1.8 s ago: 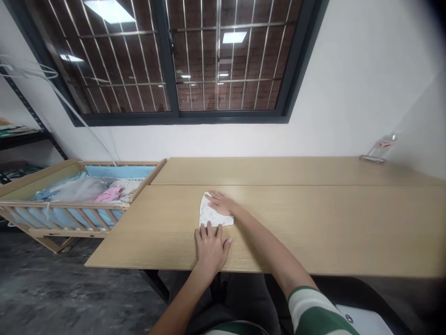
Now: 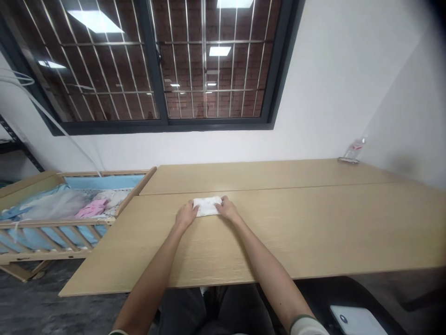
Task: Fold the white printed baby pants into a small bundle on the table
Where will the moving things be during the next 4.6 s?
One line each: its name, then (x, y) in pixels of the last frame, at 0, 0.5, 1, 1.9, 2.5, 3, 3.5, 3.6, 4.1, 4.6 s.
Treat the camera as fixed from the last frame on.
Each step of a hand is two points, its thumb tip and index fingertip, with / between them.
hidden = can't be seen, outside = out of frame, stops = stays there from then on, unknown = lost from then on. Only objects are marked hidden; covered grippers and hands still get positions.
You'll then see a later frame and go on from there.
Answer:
white printed baby pants: (207, 207) (206, 204) (207, 205) (209, 204) (211, 213) (212, 214) (211, 211) (211, 208) (209, 214) (211, 214)
left hand: (198, 205)/(195, 206) (208, 208)/(203, 196) (208, 212)/(201, 200) (201, 210)/(203, 203) (203, 212)/(202, 208) (207, 221)/(204, 220) (228, 235)/(218, 220) (230, 237)/(219, 221) (229, 239)/(218, 224) (226, 240)/(216, 224)
right hand: (216, 203)/(219, 200) (205, 210)/(204, 198) (206, 212)/(211, 198) (216, 207)/(214, 198) (218, 200)/(225, 197) (217, 205)/(219, 200) (206, 213)/(199, 208) (204, 218)/(197, 215) (205, 211)/(202, 203) (219, 203)/(220, 192)

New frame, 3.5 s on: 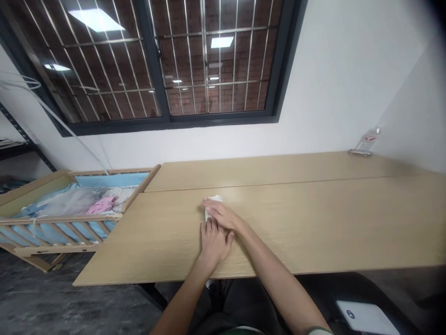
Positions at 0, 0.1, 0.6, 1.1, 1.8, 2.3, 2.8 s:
right hand: (208, 209)/(201, 204) (206, 214)/(199, 211) (207, 207)/(205, 200) (221, 199)/(223, 188) (220, 205)/(217, 195) (220, 202)/(218, 196) (219, 201)/(218, 195)

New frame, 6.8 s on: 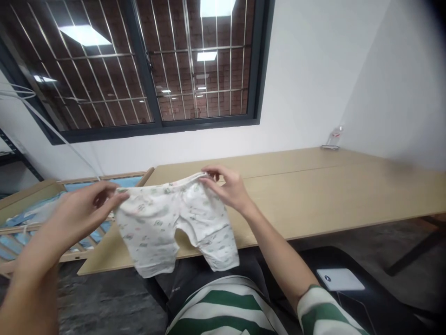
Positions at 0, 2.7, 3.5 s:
white printed baby pants: (178, 216) (201, 211) (189, 220)
left hand: (127, 196)/(116, 195) (241, 231)/(241, 238) (182, 232)/(182, 250)

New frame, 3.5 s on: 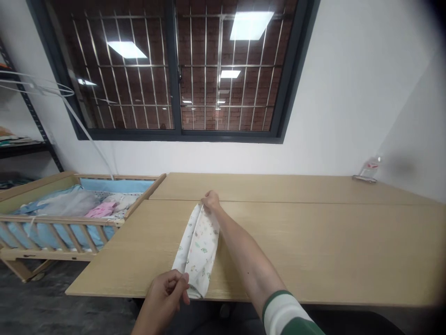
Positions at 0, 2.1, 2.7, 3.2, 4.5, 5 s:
white printed baby pants: (198, 247) (203, 248) (205, 247) (213, 250) (212, 231) (210, 242)
right hand: (205, 201)/(206, 196) (205, 214)/(200, 204) (218, 304)/(208, 292) (232, 282)/(221, 282) (196, 260)/(184, 246) (203, 238)/(197, 228)

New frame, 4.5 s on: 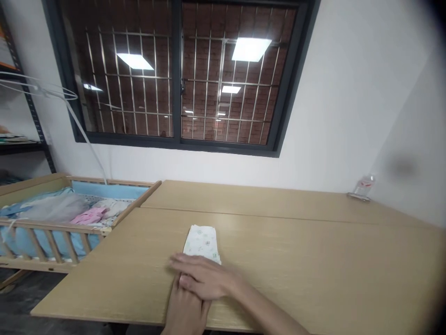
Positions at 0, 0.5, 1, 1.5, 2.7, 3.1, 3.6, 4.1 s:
white printed baby pants: (202, 247) (199, 258) (198, 259) (200, 255) (202, 245) stops
left hand: (206, 290)/(205, 274) (204, 297)/(201, 274) (201, 296)/(200, 275) (187, 276)/(190, 276) (189, 242)/(189, 243) (192, 240)/(190, 230) (210, 250)/(199, 234) (206, 254)/(191, 237)
right hand: (181, 280)/(171, 262) (192, 253)/(187, 241) (198, 241)/(196, 227) (207, 294)/(202, 277) (215, 240)/(215, 236) (219, 238)/(222, 230) (199, 253)/(199, 236) (208, 245)/(211, 233)

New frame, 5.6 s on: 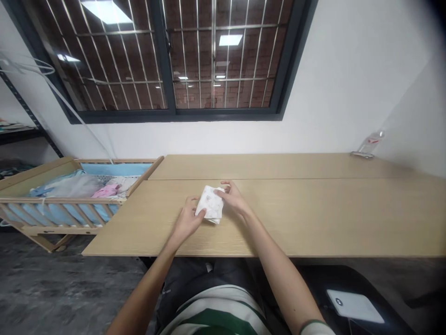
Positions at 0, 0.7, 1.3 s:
left hand: (203, 207)/(198, 197) (220, 224)/(211, 212) (227, 232)/(217, 219)
right hand: (215, 190)/(221, 183) (206, 204)/(201, 195) (208, 211)/(202, 203)

